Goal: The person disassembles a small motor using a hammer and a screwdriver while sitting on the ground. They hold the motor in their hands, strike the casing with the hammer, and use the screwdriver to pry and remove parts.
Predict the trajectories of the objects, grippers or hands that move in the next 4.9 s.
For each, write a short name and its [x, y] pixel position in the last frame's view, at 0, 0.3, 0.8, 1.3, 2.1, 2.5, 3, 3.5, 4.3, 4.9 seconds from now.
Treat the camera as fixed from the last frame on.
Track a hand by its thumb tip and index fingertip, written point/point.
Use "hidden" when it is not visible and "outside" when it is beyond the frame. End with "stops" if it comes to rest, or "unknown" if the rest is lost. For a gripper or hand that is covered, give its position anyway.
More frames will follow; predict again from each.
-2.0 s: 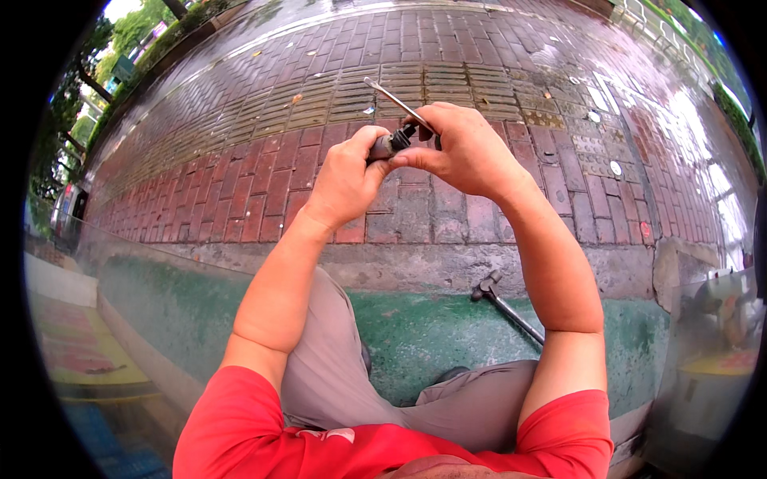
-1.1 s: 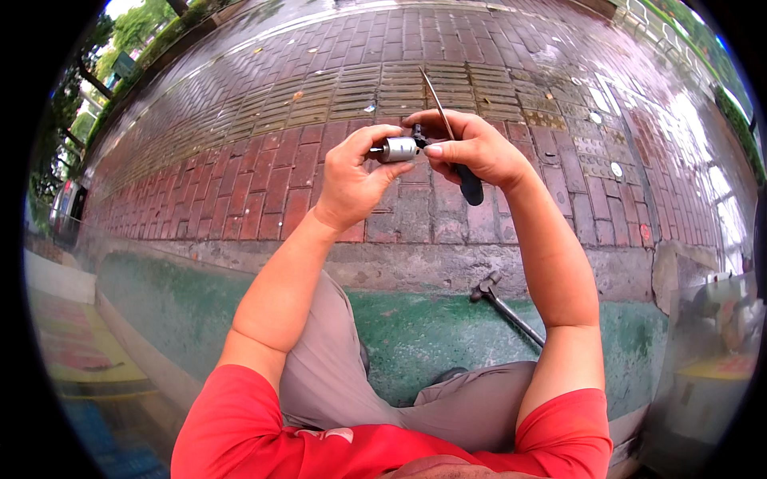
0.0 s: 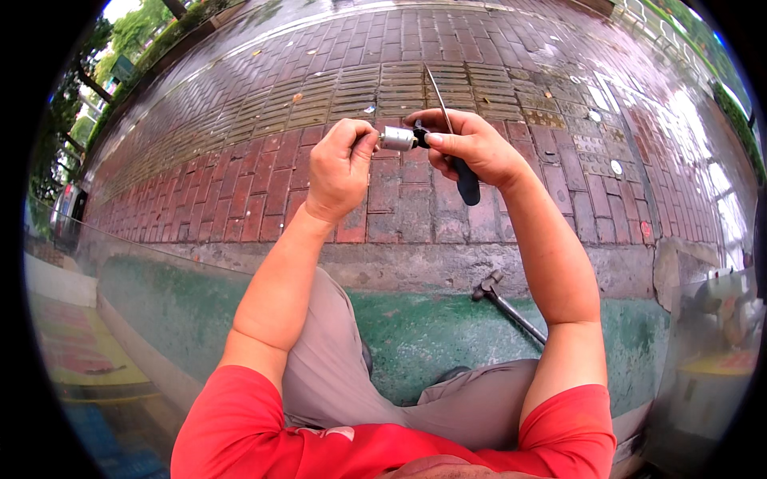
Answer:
small silver motor with black plastic end: [401, 139] [399, 142] [399, 139] [398, 139] [393, 138] [385, 131] [390, 136] [390, 144] [392, 145] [389, 136]
black-handled screwdriver: [453, 139] [454, 139] [454, 136] [451, 136] [442, 135] [445, 129] [435, 122] [428, 125] [438, 138] [425, 122]
left hand: [372, 133]/[371, 134] [373, 133]/[374, 145] [373, 132]/[371, 140] [376, 133]/[373, 119] [405, 153]/[392, 133] [363, 118]/[396, 144] [372, 126]/[397, 144] [393, 154]/[403, 147] [380, 142]/[394, 140] [376, 133]/[390, 149]
right hand: [427, 139]/[410, 125] [427, 142]/[410, 126] [424, 135]/[410, 123] [424, 129]/[408, 122] [421, 121]/[412, 148] [411, 131]/[403, 118] [403, 143]/[405, 113] [406, 131]/[397, 127] [405, 158]/[405, 146] [395, 148]/[414, 128]

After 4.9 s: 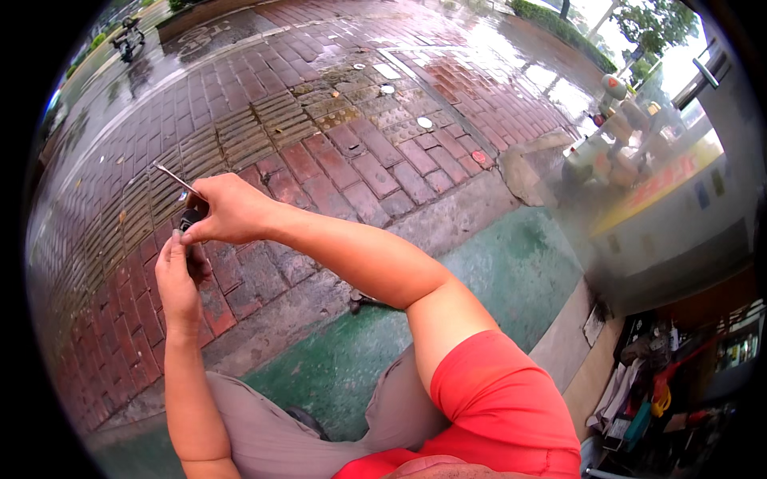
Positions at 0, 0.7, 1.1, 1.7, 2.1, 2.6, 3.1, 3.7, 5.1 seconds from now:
black-handled screwdriver: [205, 200] [212, 207] [220, 208] [202, 204] [219, 205] [226, 201] [209, 195] [201, 201] [203, 205]
left hand: [175, 232]/[193, 240] [177, 238]/[192, 228] [176, 237]/[191, 226] [167, 235]/[186, 242] [178, 237]/[197, 224] [181, 233]/[204, 237] [176, 229]/[199, 243] [173, 233]/[193, 227] [182, 232]/[178, 217]
right hand: [192, 239]/[200, 210] [189, 224]/[198, 226] [194, 234]/[196, 231] [189, 244]/[191, 210] [189, 213]/[196, 218] [199, 219]/[205, 222] [196, 237]/[196, 205] [187, 224]/[190, 214] [198, 243]/[188, 203]

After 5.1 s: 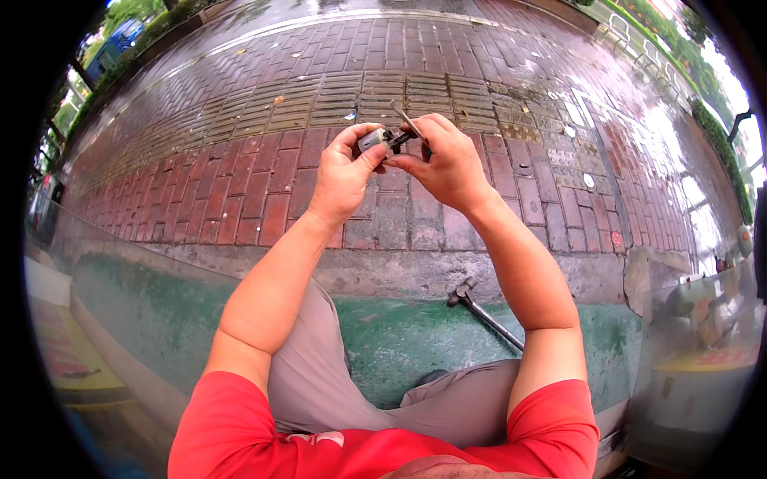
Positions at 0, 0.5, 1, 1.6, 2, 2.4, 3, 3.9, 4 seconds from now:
small silver motor with black plastic end: [376, 140] [381, 153] [378, 144] [377, 141] [385, 161] [394, 147] [402, 139] [391, 147] [390, 145]
black-handled screwdriver: [421, 135] [411, 156] [420, 142] [413, 136] [417, 157] [440, 144] [447, 140] [416, 138] [418, 139]
left hand: [384, 145]/[382, 130] [385, 163]/[390, 140] [385, 150]/[386, 133] [388, 145]/[383, 134] [386, 167]/[395, 152] [395, 166]/[398, 135] [368, 142]/[400, 128] [384, 144]/[396, 155] [384, 143]/[396, 156]
right hand: [395, 162]/[407, 125] [406, 170]/[398, 133] [402, 168]/[409, 141] [396, 156]/[407, 123] [404, 178]/[393, 143] [414, 157]/[404, 136] [422, 148]/[408, 129] [392, 160]/[414, 142] [392, 159]/[413, 141]

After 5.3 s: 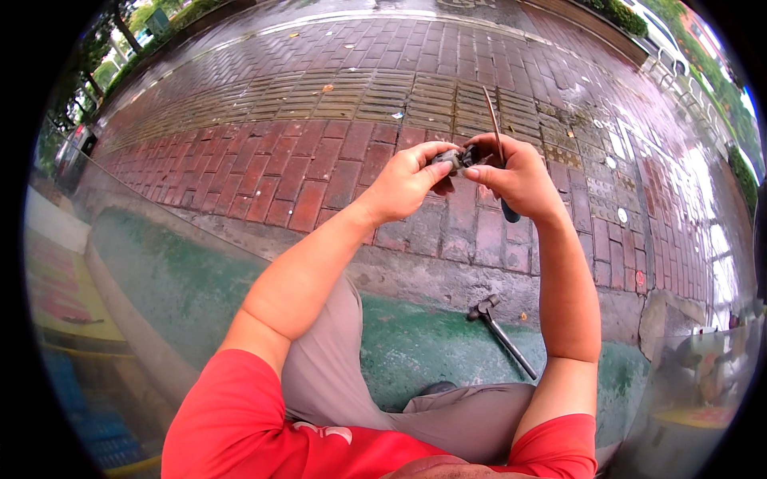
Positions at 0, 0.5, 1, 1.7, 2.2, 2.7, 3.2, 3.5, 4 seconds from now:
black-handled screwdriver: [501, 154] [491, 146] [503, 155] [478, 149] [489, 146] [501, 156] [482, 147] [485, 144] [506, 158]
left hand: [448, 165]/[458, 153] [442, 150]/[450, 150] [450, 170]/[468, 161] [442, 151]/[450, 148] [437, 150]/[452, 145] [438, 148]/[460, 153] [440, 149]/[453, 156] [436, 146]/[445, 149] [447, 162]/[460, 150]
right hand: [467, 171]/[468, 153] [452, 161]/[470, 134] [479, 158]/[465, 149] [453, 169]/[471, 146] [463, 152]/[467, 135] [473, 144]/[465, 148] [453, 165]/[473, 150] [453, 162]/[474, 145] [476, 160]/[466, 153]

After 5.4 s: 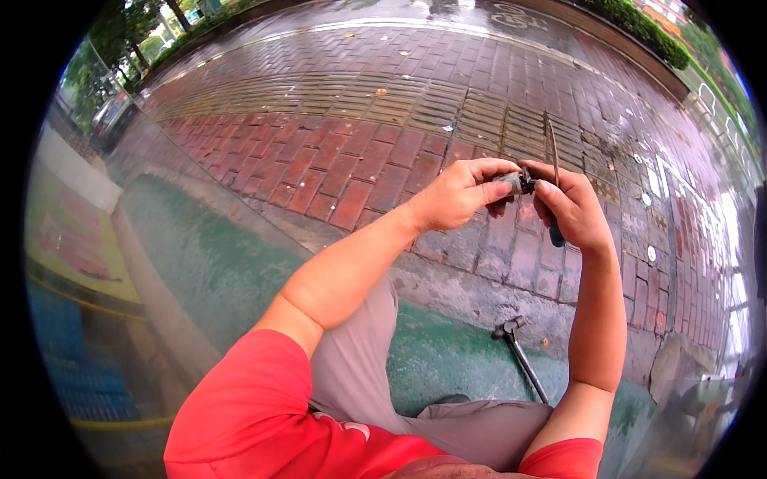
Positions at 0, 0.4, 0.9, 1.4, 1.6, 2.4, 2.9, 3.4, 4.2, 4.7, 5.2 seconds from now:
small silver motor with black plastic end: [512, 183] [508, 171] [513, 177] [518, 184] [519, 179] [500, 163] [509, 174] [497, 168] [499, 176] [503, 176] [494, 163]
black-handled screwdriver: [556, 181] [546, 207] [555, 212] [564, 218] [568, 194] [535, 170] [558, 189] [530, 175] [538, 181] [545, 174] [528, 170]
left hand: [509, 185]/[522, 175] [508, 170]/[517, 170] [497, 151]/[509, 165] [515, 175]/[524, 176] [513, 180]/[522, 170] [499, 165]/[502, 154] [503, 182]/[512, 164] [501, 173]/[498, 156] [496, 179]/[504, 165] [503, 180]/[508, 171] [496, 162]/[498, 169]
right hand: [534, 183]/[522, 167] [532, 180]/[525, 171] [517, 168]/[538, 170] [543, 176]/[536, 186] [543, 186]/[531, 179] [516, 177]/[532, 153] [528, 194]/[523, 163] [507, 189]/[534, 178] [522, 191]/[520, 160] [516, 195]/[523, 173] [504, 180]/[526, 157]

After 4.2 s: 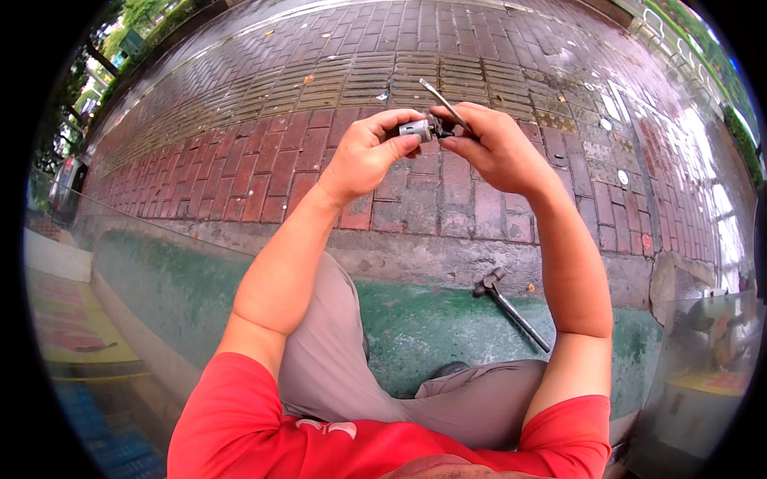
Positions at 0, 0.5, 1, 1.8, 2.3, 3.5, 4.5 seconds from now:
small silver motor with black plastic end: [418, 131] [425, 130] [411, 118] [437, 130] [425, 127] [434, 137] [411, 119]
black-handled screwdriver: [464, 125] [471, 115] [450, 116] [495, 128] [454, 118] [489, 133] [442, 110]
left hand: [414, 135]/[422, 118] [426, 134]/[432, 123] [413, 117]/[419, 123] [440, 136]/[446, 124] [419, 119]/[428, 123] [426, 137]/[439, 124] [397, 120]/[410, 112]
right hand: [447, 140]/[437, 107] [443, 146]/[446, 120] [425, 134]/[444, 102] [463, 138]/[454, 116] [433, 139]/[454, 122] [456, 144]/[447, 128] [424, 123]/[438, 115]

